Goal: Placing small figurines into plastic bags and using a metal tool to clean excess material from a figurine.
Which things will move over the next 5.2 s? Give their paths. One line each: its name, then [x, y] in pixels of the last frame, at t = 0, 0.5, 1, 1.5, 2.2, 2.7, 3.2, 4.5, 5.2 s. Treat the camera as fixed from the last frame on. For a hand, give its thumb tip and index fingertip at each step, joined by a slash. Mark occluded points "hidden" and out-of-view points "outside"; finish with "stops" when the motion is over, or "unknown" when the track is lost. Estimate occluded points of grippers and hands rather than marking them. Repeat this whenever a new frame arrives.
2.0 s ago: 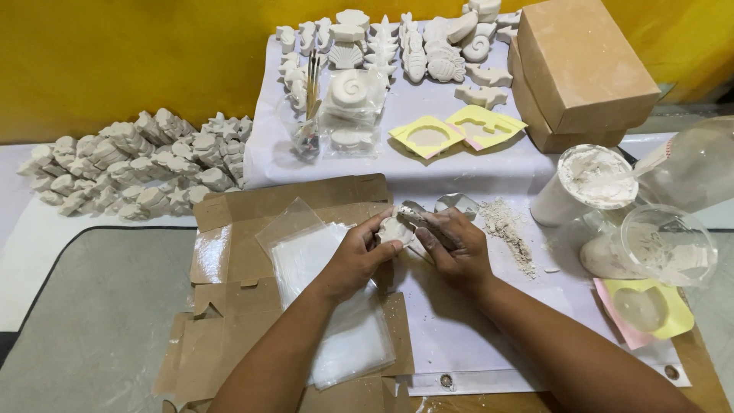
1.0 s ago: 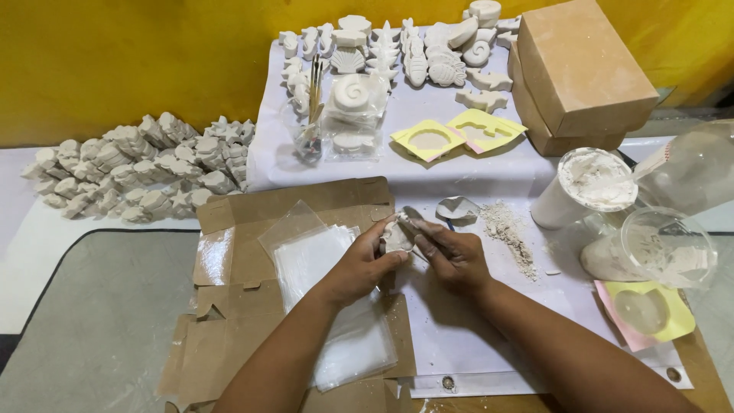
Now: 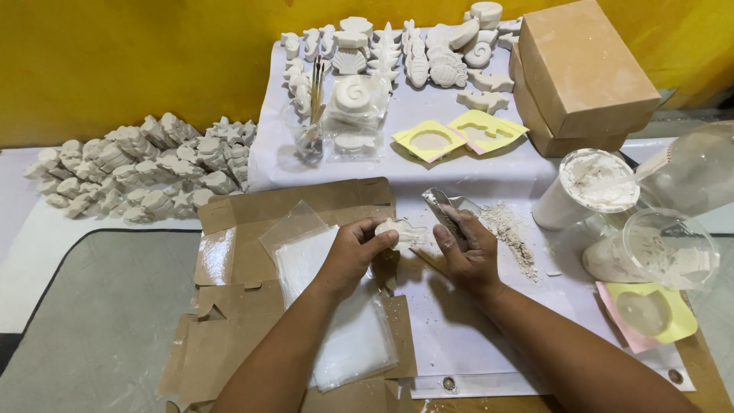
white plaster figurine: [401, 234] [409, 224] [394, 224] [391, 230] [400, 235] [374, 219] [378, 223] [386, 231] [385, 229]
metal utility knife: [444, 215] [436, 222] [438, 225] [418, 253] [448, 214] [428, 219] stops
small flat sanding strip: [430, 260] [430, 260] [430, 260] [430, 260] [430, 260] [433, 247] [436, 234] [438, 222] [441, 233]
left hand: [398, 237]/[396, 227] [416, 246]/[409, 216] [387, 215]/[397, 213] [376, 223]/[406, 227] [383, 229]/[409, 230] [355, 210]/[380, 198] [356, 210]/[396, 223] [374, 222]/[402, 207] [369, 221]/[389, 198]
right hand: [441, 226]/[441, 208] [428, 233]/[437, 200] [427, 238]/[437, 225] [405, 256]/[401, 241] [444, 217]/[438, 202] [417, 246]/[425, 240] [429, 236]/[436, 235] [434, 223]/[430, 230] [414, 234]/[438, 227]

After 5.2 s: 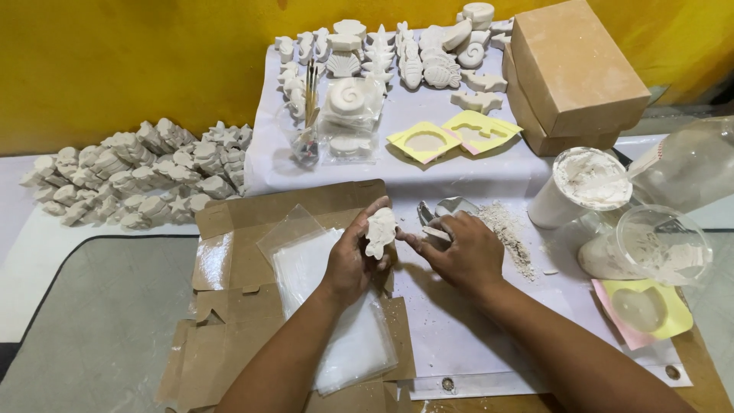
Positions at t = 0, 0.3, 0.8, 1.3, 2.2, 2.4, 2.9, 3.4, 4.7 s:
white plaster figurine: [381, 231] [380, 229] [385, 232] [389, 240] stops
small flat sanding strip: [437, 234] [434, 232] [425, 225] [409, 236] [406, 246] [406, 246] [407, 241] [407, 244] [413, 237]
left hand: [365, 223]/[385, 200] [364, 218]/[382, 199] [407, 268]/[397, 211] [400, 272]/[403, 226] [392, 278]/[403, 235] [392, 278]/[404, 234] [394, 278]/[404, 229] stops
right hand: [410, 236]/[434, 228] [420, 238]/[431, 226] [429, 231]/[429, 232] [410, 249]/[417, 241] [416, 253]/[426, 256] [414, 251]/[425, 256] [403, 257]/[422, 252] [407, 253]/[427, 257] [405, 255]/[431, 250]

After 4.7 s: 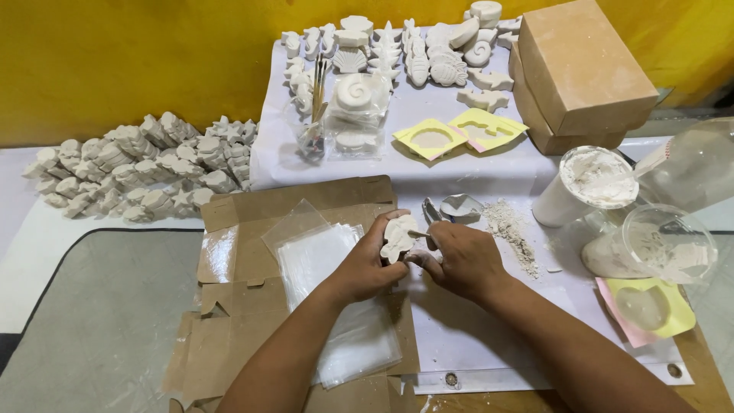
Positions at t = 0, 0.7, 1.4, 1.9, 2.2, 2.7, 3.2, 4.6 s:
white plaster figurine: [398, 236] [400, 236] [401, 232] [398, 227] [390, 223] [394, 232] [419, 240] [417, 236]
small flat sanding strip: [419, 234] [418, 234] [410, 245] [407, 245] [433, 218] [440, 232] [448, 219] [444, 232]
left hand: [400, 274]/[408, 221] [401, 272]/[405, 221] [401, 266]/[401, 209] [393, 253]/[399, 208] [386, 225]/[402, 205] [386, 220]/[404, 239] [408, 250]/[417, 226] [426, 255]/[419, 212]
right hand: [411, 252]/[436, 248] [411, 250]/[435, 250] [413, 248]/[430, 262] [410, 254]/[425, 265] [434, 225]/[434, 237] [424, 239]/[421, 228] [438, 221]/[432, 241] [436, 234]/[433, 228]

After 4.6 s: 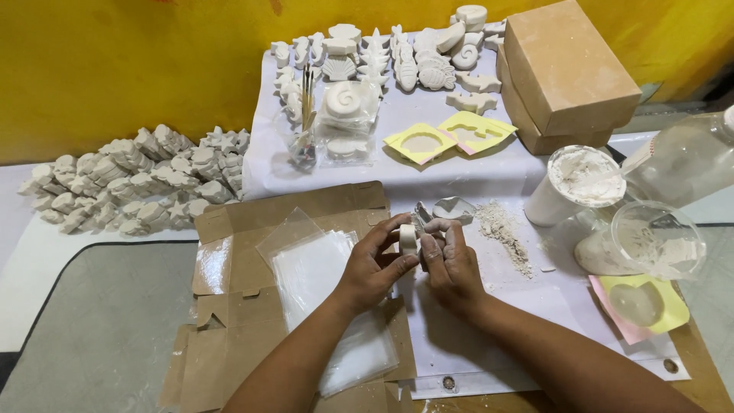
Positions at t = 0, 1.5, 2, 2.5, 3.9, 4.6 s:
white plaster figurine: [408, 240] [414, 244] [412, 241] [405, 242] [403, 255] [387, 265]
small flat sanding strip: [435, 235] [417, 237] [423, 230] [414, 229] [407, 234] [396, 246]
left hand: [417, 259]/[409, 216] [407, 256]/[422, 229] [406, 255]/[412, 219] [400, 249]/[412, 218] [387, 234]/[415, 228] [372, 231]/[399, 242]
right hand: [427, 238]/[424, 232] [419, 250]/[428, 249] [426, 247]/[426, 238] [420, 239]/[417, 228] [422, 243]/[416, 236] [408, 254]/[399, 251]

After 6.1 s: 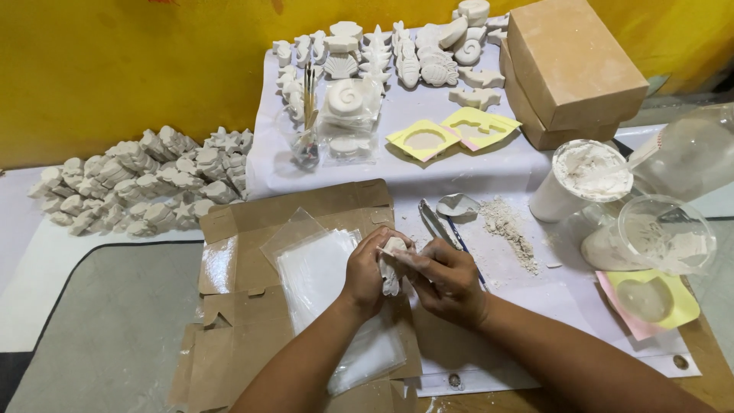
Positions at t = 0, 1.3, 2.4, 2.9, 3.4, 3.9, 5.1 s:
white plaster figurine: [391, 264] [417, 238] [406, 234] [407, 227] [405, 230] stops
small flat sanding strip: [391, 254] [456, 222] [453, 225] [443, 219] [419, 218] [417, 219] [410, 232]
left hand: [385, 232]/[406, 243] [398, 230]/[421, 230] [380, 221]/[404, 216] [380, 224]/[408, 216] [384, 228]/[407, 212] [388, 227]/[411, 209] [388, 227]/[411, 206]
right hand: [405, 259]/[397, 260] [423, 218]/[420, 224] [428, 226]/[426, 218] [442, 222]/[425, 231] [426, 227]/[427, 218] [427, 226]/[424, 220] [420, 238]/[417, 234]

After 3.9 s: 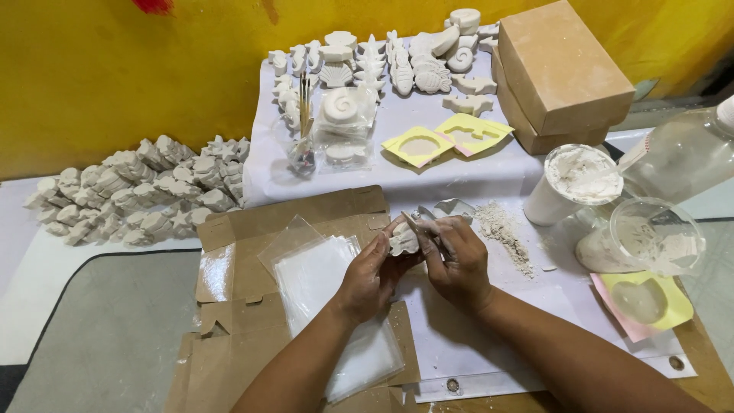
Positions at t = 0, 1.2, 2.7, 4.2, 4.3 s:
small flat sanding strip: [412, 225] [406, 238] [399, 242] [400, 241] [406, 233]
right hand: [422, 231]/[419, 226] [416, 243]/[412, 240] [413, 248]/[409, 245] [410, 252]/[409, 246] [413, 241]/[413, 235]

